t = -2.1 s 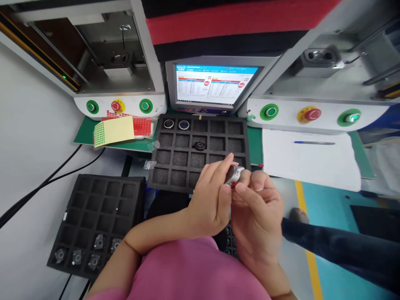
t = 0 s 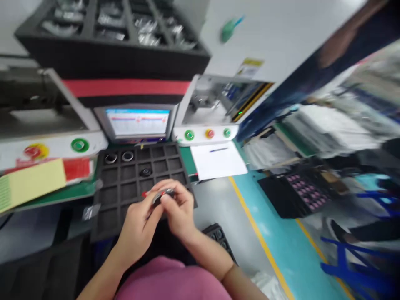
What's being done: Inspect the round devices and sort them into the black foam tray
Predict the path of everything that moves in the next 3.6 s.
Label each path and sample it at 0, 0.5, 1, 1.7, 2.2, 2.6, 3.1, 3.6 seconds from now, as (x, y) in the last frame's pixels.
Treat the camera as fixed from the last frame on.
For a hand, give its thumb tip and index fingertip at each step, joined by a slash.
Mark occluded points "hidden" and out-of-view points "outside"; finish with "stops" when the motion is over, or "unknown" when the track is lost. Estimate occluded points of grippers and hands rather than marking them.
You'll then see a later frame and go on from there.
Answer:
silver-rimmed round watch case: (164, 196) (156, 199) (152, 215) (165, 230) (164, 227) (154, 205) (181, 195) (199, 188)
right hand: (162, 200)/(158, 199) (151, 203)/(151, 197) (140, 219)/(147, 213) (163, 236)/(159, 232) (160, 231)/(161, 230) (165, 225)/(161, 188) (172, 205)/(177, 185) (192, 196)/(198, 181)

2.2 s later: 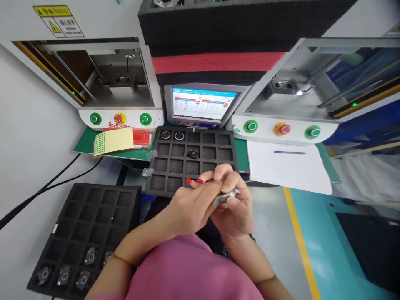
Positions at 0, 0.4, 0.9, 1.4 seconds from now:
silver-rimmed round watch case: (225, 197) (210, 176) (235, 178) (255, 179)
black round watch case: (193, 153) (193, 153) (193, 153) (187, 145)
left hand: (220, 200)/(230, 189) (212, 174)/(215, 180) (210, 165)/(211, 172) (187, 146)/(186, 145)
right hand: (228, 196)/(222, 198) (222, 196)/(222, 162) (222, 184)/(231, 167) (243, 183)/(255, 171)

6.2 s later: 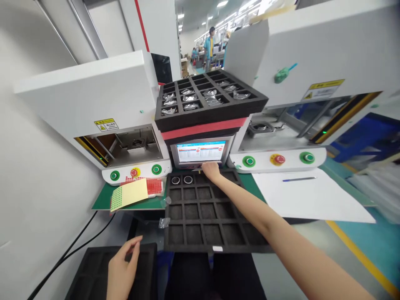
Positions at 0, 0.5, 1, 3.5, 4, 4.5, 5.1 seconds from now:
clear protective film: hidden hidden hidden hidden hidden (130, 286) (248, 261)
left hand: (140, 242)/(143, 239) (177, 233)/(184, 230) (232, 229)/(232, 226) outside unknown
right hand: (198, 169)/(202, 165) (225, 196)/(227, 193) (235, 226)/(242, 219) unknown

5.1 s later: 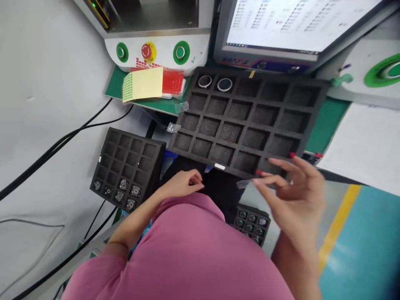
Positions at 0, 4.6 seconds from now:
clear protective film: (244, 183) (335, 127)
left hand: (203, 189)/(201, 186) (223, 147)/(213, 141)
right hand: (256, 182)/(298, 160) (268, 142)/(288, 131)

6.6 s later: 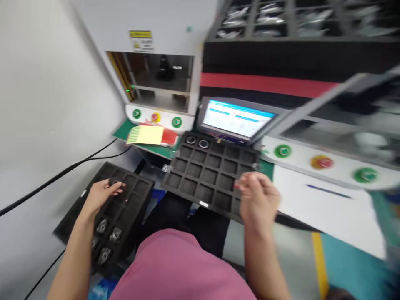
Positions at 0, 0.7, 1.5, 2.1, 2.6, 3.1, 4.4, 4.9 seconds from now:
dark gray round watch case: hidden (246, 190) (261, 196) (263, 197) (260, 197) (256, 200) (265, 225) outside
right hand: (258, 171)/(250, 173) (257, 206)/(259, 213) (254, 204)/(265, 218) (257, 203)/(263, 219) (261, 203)/(261, 218) (284, 206)/(269, 205) (284, 238)/(256, 220) unknown

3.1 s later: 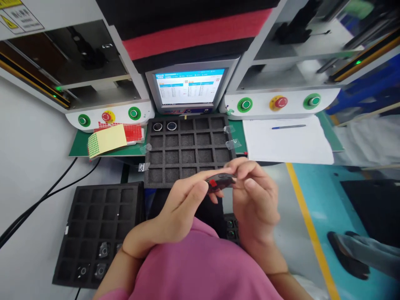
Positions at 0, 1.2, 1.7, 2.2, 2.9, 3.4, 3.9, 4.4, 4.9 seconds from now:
dark gray round watch case: (220, 181) (232, 209) outside (255, 206) (291, 217) (263, 194) (194, 167) (171, 162) (170, 164)
left hand: (208, 179)/(233, 172) (221, 211)/(232, 197) unknown
right hand: (245, 179)/(234, 179) (246, 230)/(222, 208) unknown

